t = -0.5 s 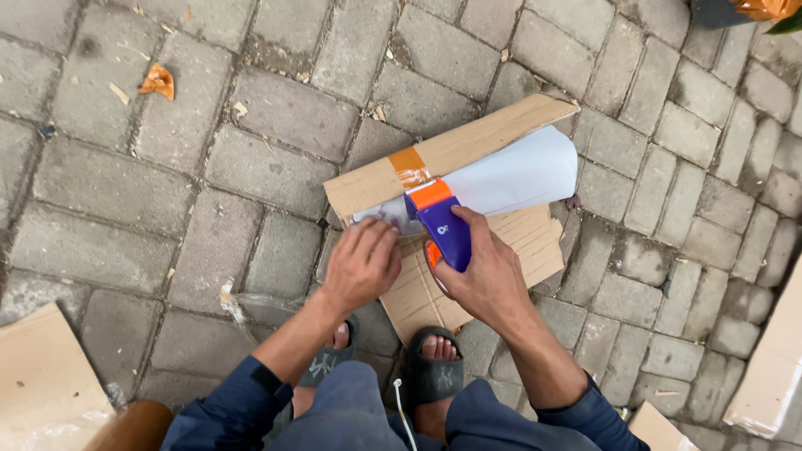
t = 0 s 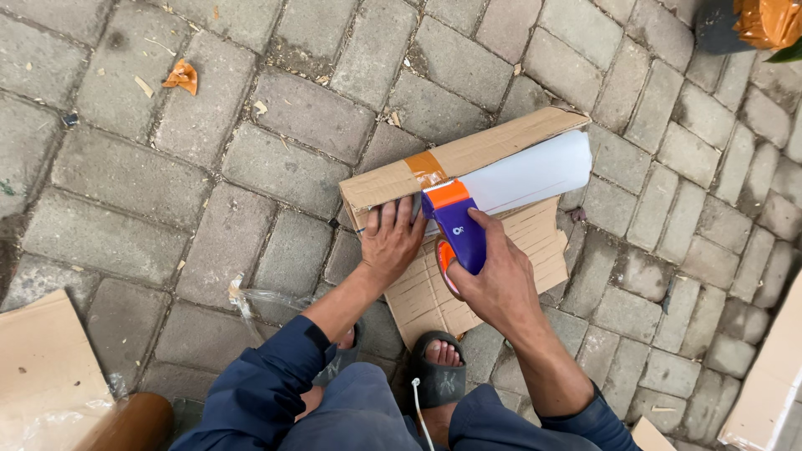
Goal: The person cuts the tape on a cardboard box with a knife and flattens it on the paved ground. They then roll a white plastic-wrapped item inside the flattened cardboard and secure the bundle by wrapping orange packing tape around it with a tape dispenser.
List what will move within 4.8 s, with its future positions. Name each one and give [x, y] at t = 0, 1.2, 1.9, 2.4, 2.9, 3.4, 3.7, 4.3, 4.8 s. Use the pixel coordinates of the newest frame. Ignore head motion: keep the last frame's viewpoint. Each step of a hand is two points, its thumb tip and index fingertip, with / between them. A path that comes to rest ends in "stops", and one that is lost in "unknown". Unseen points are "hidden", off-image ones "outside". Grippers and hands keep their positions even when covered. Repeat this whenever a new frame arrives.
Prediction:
purple and orange tape dispenser: [457, 228] [453, 239] [453, 214] [457, 232] [456, 251] [455, 205] [455, 167] [457, 193] [499, 330]
flattened brown cardboard: [474, 238] [472, 238] [466, 222] [467, 225] [466, 227] [469, 213] [464, 196] [461, 207] [457, 218]
white plastic-wrapped item: [495, 185] [494, 193] [490, 171] [489, 174] [490, 171] [477, 123] [467, 98] [472, 117] [473, 132]
left hand: [422, 224]/[422, 200] [423, 229]/[418, 203] [410, 217]/[401, 175] [411, 220]/[405, 178] [398, 204]/[399, 175] [408, 207]/[411, 141] [415, 199]/[403, 111] [416, 206]/[411, 132] [413, 212]/[419, 143]
right hand: [454, 261]/[478, 208] [448, 275]/[469, 224] [435, 253]/[458, 199] [442, 273]/[463, 221] [440, 285]/[461, 242] [430, 242]/[452, 190] [423, 199]/[448, 150] [428, 220]/[454, 177] [490, 360]/[508, 317]

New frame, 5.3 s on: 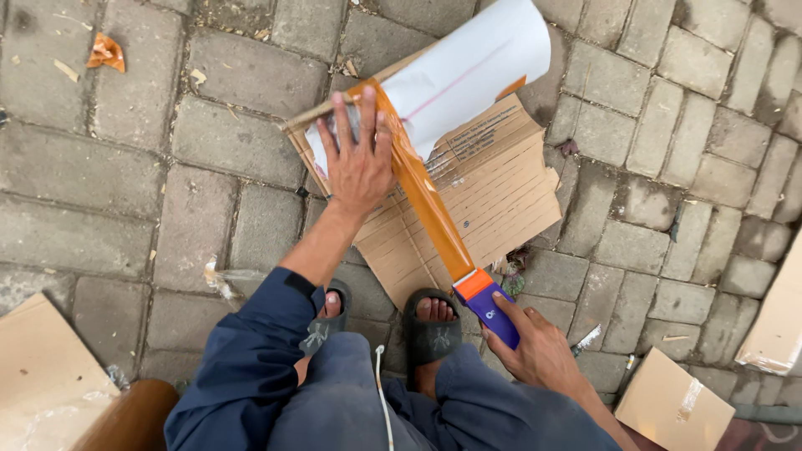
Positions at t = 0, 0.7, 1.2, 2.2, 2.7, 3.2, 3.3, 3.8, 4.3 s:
purple and orange tape dispenser: [489, 309] [530, 332] [597, 341] stops
white plastic-wrapped item: [445, 85] [468, 135] [462, 132] [445, 120] [447, 102] [438, 88] [440, 90] [443, 86] [440, 98]
left hand: [391, 138]/[378, 111] [419, 189]/[443, 170] [403, 185]/[435, 165] [393, 172]/[408, 136] [386, 159]/[401, 122] [380, 144]/[389, 101] [380, 139]/[387, 94] [389, 166]/[395, 100] [389, 173]/[401, 111]
right hand: [486, 334]/[499, 291] [504, 308]/[520, 307] [492, 220]/[528, 181] [424, 138]/[444, 94] [484, 167]/[484, 144] [514, 157]/[549, 158] [515, 166]/[545, 175] [482, 171]/[508, 148] [418, 194]/[422, 175]

